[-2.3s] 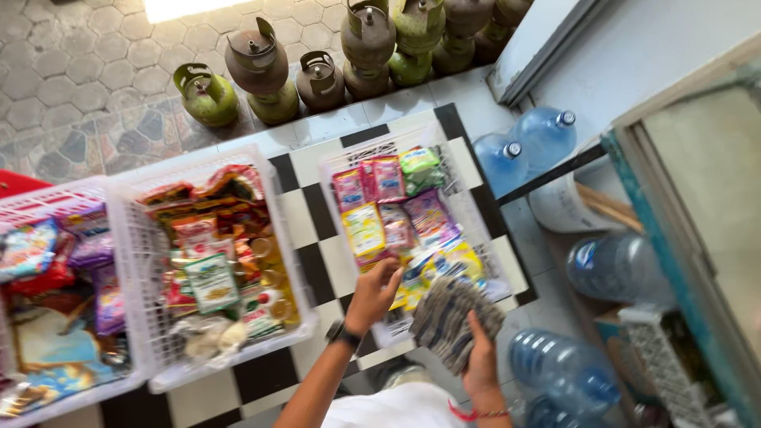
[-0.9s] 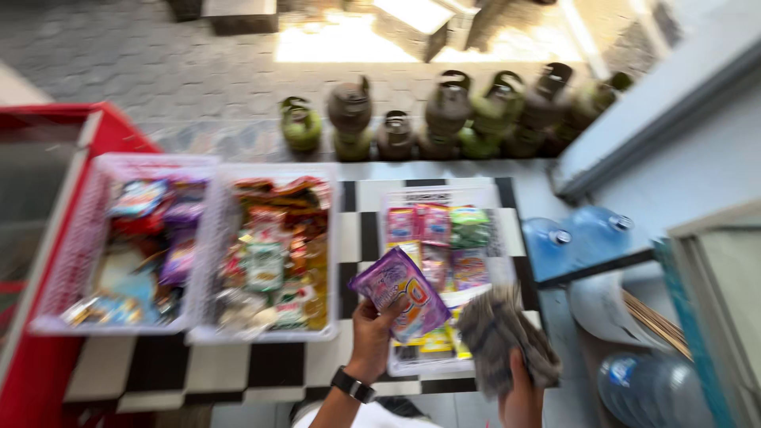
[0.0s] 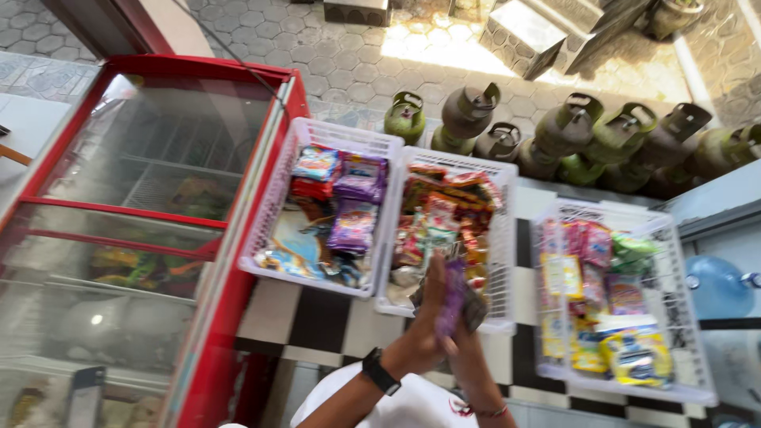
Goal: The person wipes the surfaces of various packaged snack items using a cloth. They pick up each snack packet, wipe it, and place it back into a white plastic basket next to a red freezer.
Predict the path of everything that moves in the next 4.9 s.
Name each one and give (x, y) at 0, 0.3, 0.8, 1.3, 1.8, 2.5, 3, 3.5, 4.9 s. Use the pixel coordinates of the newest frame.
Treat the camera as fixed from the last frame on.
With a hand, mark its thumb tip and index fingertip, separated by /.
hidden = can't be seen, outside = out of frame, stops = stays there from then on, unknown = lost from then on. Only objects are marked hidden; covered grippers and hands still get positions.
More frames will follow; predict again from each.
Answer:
gray plaid cloth: (468, 304) (453, 335) (415, 279) (339, 287) (376, 271) (408, 301) (384, 278) (424, 279) (385, 289)
purple Daia detergent packet: (451, 300) (421, 326) (402, 324) (305, 318) (364, 245) (361, 251) (359, 283) (322, 242) (338, 285)
left hand: (452, 341)/(447, 262) (398, 344)/(422, 275) (396, 331)/(390, 284) (291, 261)/(357, 264) (360, 263)/(380, 260) (349, 266)/(319, 235) (362, 287)/(380, 267) (303, 248)/(331, 238) (339, 279)/(349, 267)
right hand: (446, 318)/(450, 288) (436, 328)/(442, 308) (414, 324)/(416, 296) (329, 330)/(323, 282) (352, 305)/(358, 267) (392, 283)/(399, 266) (370, 277)/(382, 241) (453, 269)/(444, 262) (366, 294)/(368, 279)

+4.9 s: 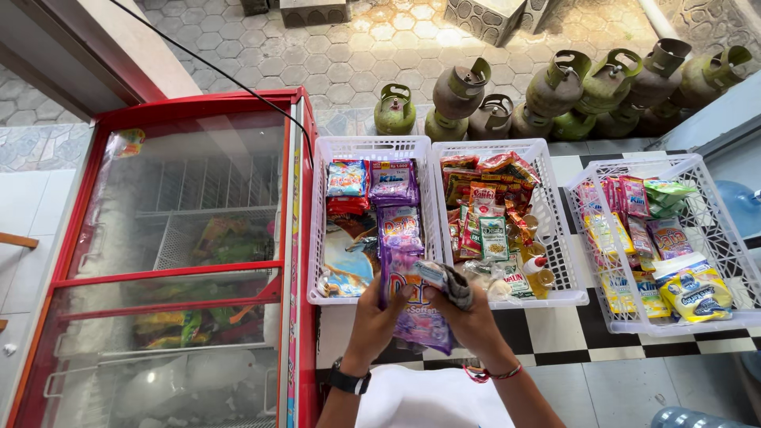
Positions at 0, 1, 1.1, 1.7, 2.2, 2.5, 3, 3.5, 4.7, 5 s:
gray plaid cloth: (449, 288) (455, 326) (474, 331) (474, 359) (535, 366) (586, 342) (667, 345) (689, 412) (616, 295) (578, 270)
purple Daia detergent packet: (416, 297) (381, 244) (396, 238) (402, 234) stops
purple Daia detergent packet: (669, 239) (669, 239) (669, 239) (669, 239) (669, 239) (669, 239) (669, 239) (637, 246) (585, 251) (562, 276)
left hand: (409, 290)/(410, 275) (368, 242)/(369, 244) (389, 230)/(382, 229) (430, 263)/(426, 239) (434, 297)/(423, 276) (468, 305)/(458, 285) (620, 280)/(611, 274) (644, 255)/(615, 250) (565, 272)/(565, 261) (552, 278)/(560, 265)
right hand: (432, 297)/(428, 282) (470, 316)/(460, 309) (489, 318)/(486, 308) (494, 353)/(491, 342) (559, 356)/(548, 347) (611, 332)/(598, 320) (695, 342)/(677, 330) (728, 402)/(711, 395) (605, 335)/(605, 289) (571, 285)/(574, 246)

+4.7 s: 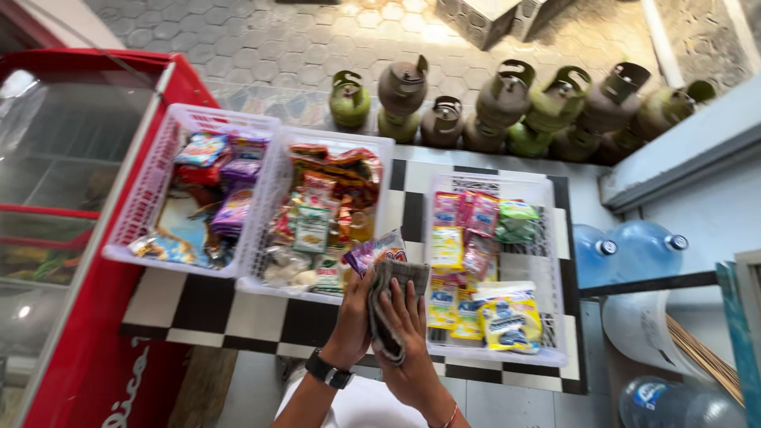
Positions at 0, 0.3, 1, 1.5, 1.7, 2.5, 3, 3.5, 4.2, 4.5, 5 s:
gray plaid cloth: (396, 303) (368, 272) (283, 301) (244, 316) (265, 296) (306, 248) (219, 246) (290, 238) (287, 263) (321, 229) (257, 279)
purple Daia detergent packet: (376, 254) (337, 274) (235, 266) (205, 267) (225, 250) (194, 219) (206, 210) (174, 236) (210, 248) (186, 220) (143, 223)
left hand: (371, 274)/(389, 264) (347, 276)/(376, 267) (251, 284)/(290, 270) (226, 242)/(213, 247) (178, 259)/(171, 232) (210, 245)/(229, 237) (232, 253)/(259, 250) (191, 264)/(229, 224) (222, 240)/(255, 244) (211, 237)/(236, 236) (160, 232)/(187, 220)
right hand: (375, 341)/(382, 295) (355, 285)/(373, 248) (263, 309)/(286, 281) (238, 303)/(255, 280) (253, 282)/(266, 272) (316, 249)/(326, 231) (213, 271)/(220, 227) (269, 255)/(276, 242) (269, 260)/(275, 245) (309, 241)/(322, 220) (252, 271)/(252, 259)

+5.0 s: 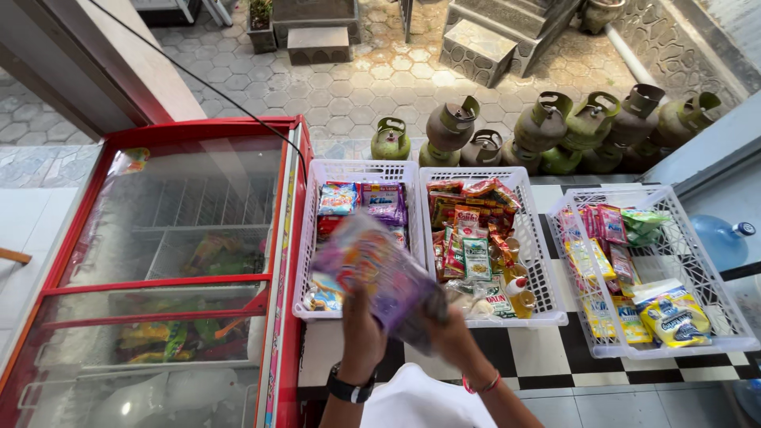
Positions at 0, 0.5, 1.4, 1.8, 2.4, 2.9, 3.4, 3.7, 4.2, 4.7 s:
gray plaid cloth: (424, 319) (428, 332) (464, 362) (448, 393) (453, 394) (555, 405) outside outside outside outside
purple Daia detergent packet: (372, 271) (399, 281) (403, 295) (391, 262) (393, 257) (383, 259) stops
yellow MamyPoko diaper pack: (672, 314) (672, 314) (672, 314) (672, 314) (672, 314) (672, 314) (672, 314) (672, 314) (646, 327) (676, 292)
left hand: (352, 282)/(366, 268) (385, 280)/(382, 290) (398, 304)/(375, 288) (399, 276)/(376, 264) (406, 276)/(395, 259) (395, 348)/(386, 329) (500, 379)/(496, 367) (592, 336)/(589, 326) (624, 340)/(607, 314) (639, 303)/(625, 292)
right hand: (419, 311)/(412, 300) (422, 320)/(419, 302) (475, 342)/(474, 334) (458, 375)/(458, 371) (462, 379)/(459, 377) (593, 401)/(565, 385) outside outside outside outside

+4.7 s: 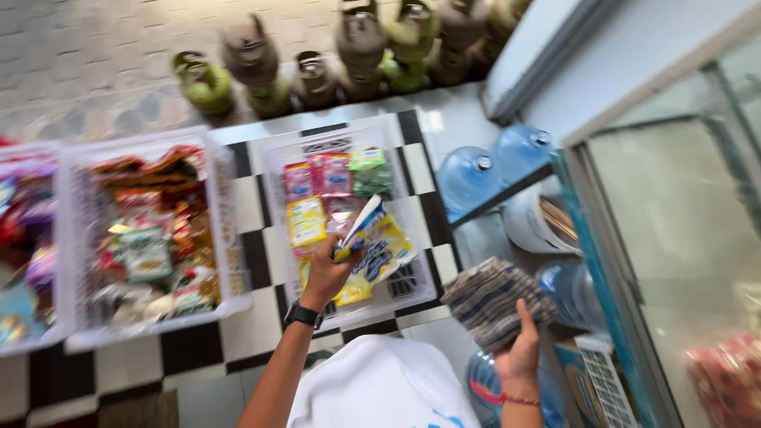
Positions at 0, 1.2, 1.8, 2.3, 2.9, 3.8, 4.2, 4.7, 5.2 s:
gray plaid cloth: (497, 304) (354, 225) (268, 304) (234, 307) outside outside outside (29, 379) (106, 319)
yellow MamyPoko diaper pack: (376, 241) (330, 304) (229, 291) (178, 392) outside outside outside outside outside
left hand: (365, 252)/(354, 242) (354, 305)/(347, 264) (301, 334)/(291, 293) (128, 398)/(135, 379) outside outside outside/(53, 356) outside outside
right hand: (521, 302)/(510, 287) (347, 260)/(332, 222) (294, 364)/(253, 337) (265, 329)/(257, 306) outside outside outside outside/(15, 309) (93, 320)/(117, 293)

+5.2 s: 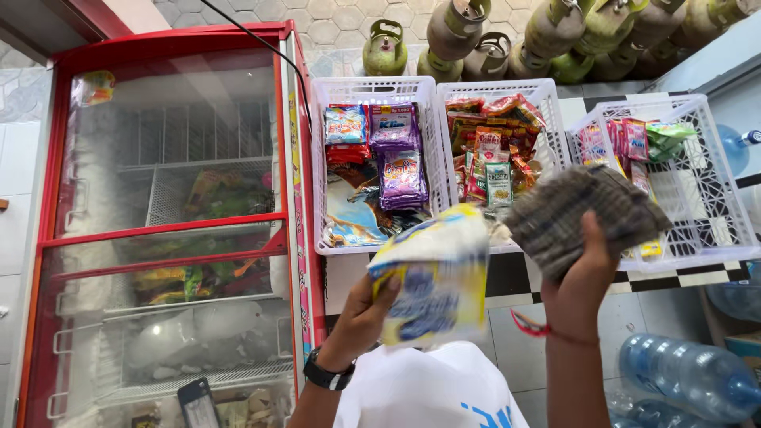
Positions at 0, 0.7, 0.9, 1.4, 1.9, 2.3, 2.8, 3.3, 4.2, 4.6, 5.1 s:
gray plaid cloth: (583, 220) (475, 217) (448, 271) (515, 275) (511, 273) (523, 271) (538, 268) (506, 269) (470, 295) (439, 301) (397, 230)
yellow MamyPoko diaper pack: (433, 279) (431, 216) (407, 212) (442, 250) (453, 247) (456, 254) (445, 248) (433, 251) (413, 268) (388, 278) (359, 200)
left hand: (398, 283)/(409, 271) (424, 240)/(442, 232) (383, 227)/(395, 215) (437, 266)/(434, 256) (439, 256)/(419, 237) (451, 275)/(433, 218) (421, 244)/(427, 242) (401, 233)/(413, 232) (412, 280)/(393, 263) (375, 288)/(364, 278) (356, 204)/(322, 190)
right hand: (583, 218)/(586, 200) (462, 252)/(478, 202) (455, 292)/(445, 262) (504, 268)/(481, 213) (496, 262)/(496, 225) (516, 258)/(514, 228) (536, 245)/(525, 201) (485, 261)/(476, 230) (451, 285)/(443, 262) (420, 287)/(415, 277) (376, 203)/(376, 207)

